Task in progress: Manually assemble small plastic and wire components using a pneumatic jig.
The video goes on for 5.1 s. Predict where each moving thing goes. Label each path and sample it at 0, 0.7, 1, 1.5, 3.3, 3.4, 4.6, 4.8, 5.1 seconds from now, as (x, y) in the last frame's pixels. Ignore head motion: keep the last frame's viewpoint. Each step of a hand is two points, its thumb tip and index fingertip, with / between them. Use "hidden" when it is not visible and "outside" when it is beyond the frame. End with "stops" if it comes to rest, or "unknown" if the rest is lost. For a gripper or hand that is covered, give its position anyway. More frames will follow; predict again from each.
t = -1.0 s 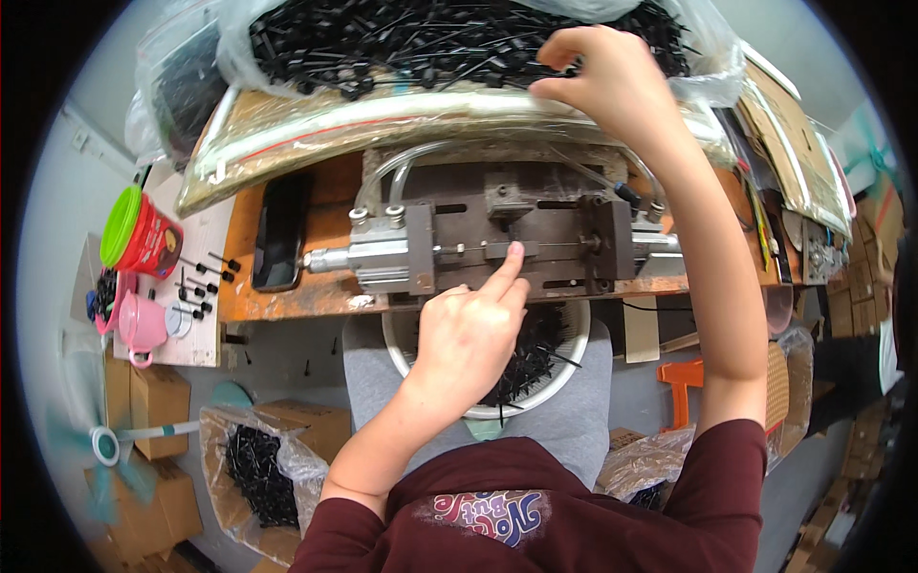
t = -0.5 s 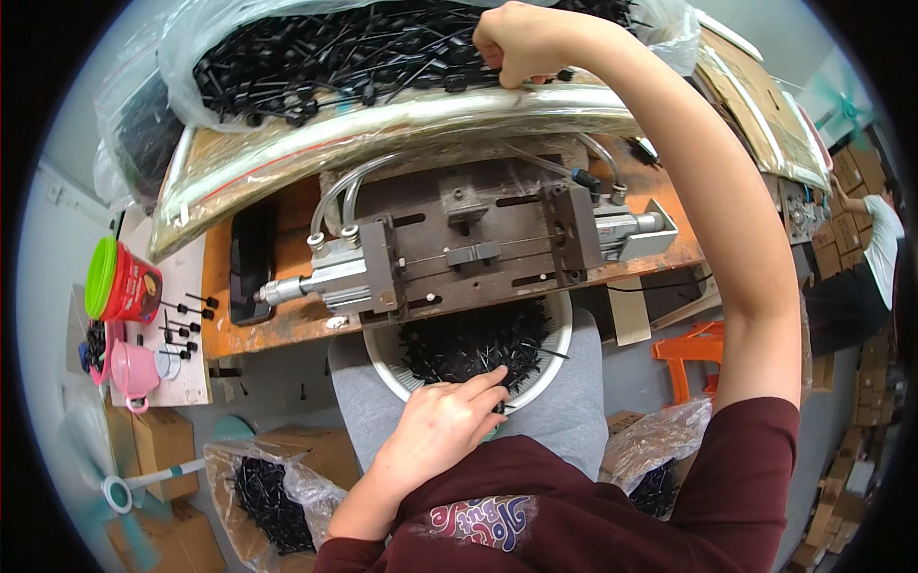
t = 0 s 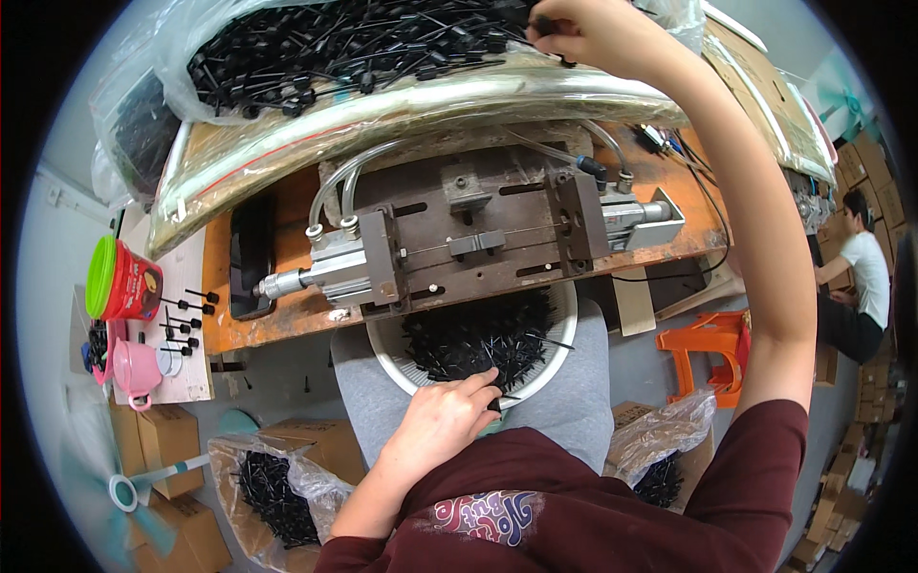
black plastic stem with cap: hidden (485, 278) (471, 231) (475, 247) hidden hidden hidden hidden hidden
small bunch of black plastic stems: (548, 29) (578, 165) (623, 243) (562, 302) hidden hidden hidden hidden hidden
black plastic stem with cap: hidden hidden hidden hidden hidden hidden (484, 271) (481, 266) (467, 234)
black plastic stem with cap: hidden hidden hidden hidden hidden hidden (494, 241) (527, 233) (568, 255)
left hand: (497, 416)/(493, 396) (490, 345)/(487, 316) (484, 318)/(483, 294) (516, 349)/(511, 303) (495, 322)/(492, 296) (496, 321)/(493, 295) (490, 317)/(474, 265) (497, 335)/(492, 295) (494, 314)/(487, 292)
right hand: (545, 46)/(548, 31) (580, 212)/(558, 182) (591, 252)/(587, 222) (536, 302)/(554, 306) (387, 40)/(384, 21) (390, 41)/(388, 21) (519, 287)/(505, 247) (552, 274)/(542, 242) (579, 266)/(586, 242)

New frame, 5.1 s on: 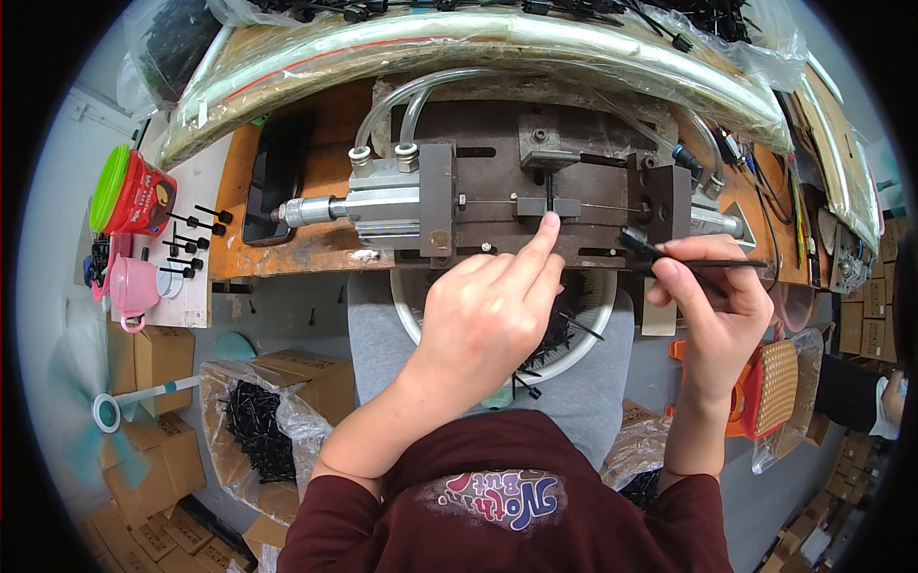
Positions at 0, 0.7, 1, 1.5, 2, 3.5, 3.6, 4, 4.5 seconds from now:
black plastic stem with cap: (549, 195) (551, 240) hidden hidden hidden hidden hidden hidden hidden
black plastic stem with cap: (653, 251) (612, 349) (542, 199) (549, 194) hidden hidden hidden hidden hidden
black plastic stem with cap: (700, 264) (686, 280) (706, 260) (674, 278) (587, 211) hidden hidden hidden hidden
left hand: (550, 292)/(551, 265) (567, 379)/(604, 341) (535, 299)/(552, 272) (538, 289)/(552, 259) (565, 317)/(578, 281) (544, 367)/(548, 348) (542, 364)/(547, 345) (592, 305)/(568, 196) (518, 220)/(584, 225)
right hand: (661, 266)/(676, 242) (653, 299)/(654, 283) (682, 261)/(679, 249) (670, 257)/(667, 265) (606, 132)/(615, 142) unknown

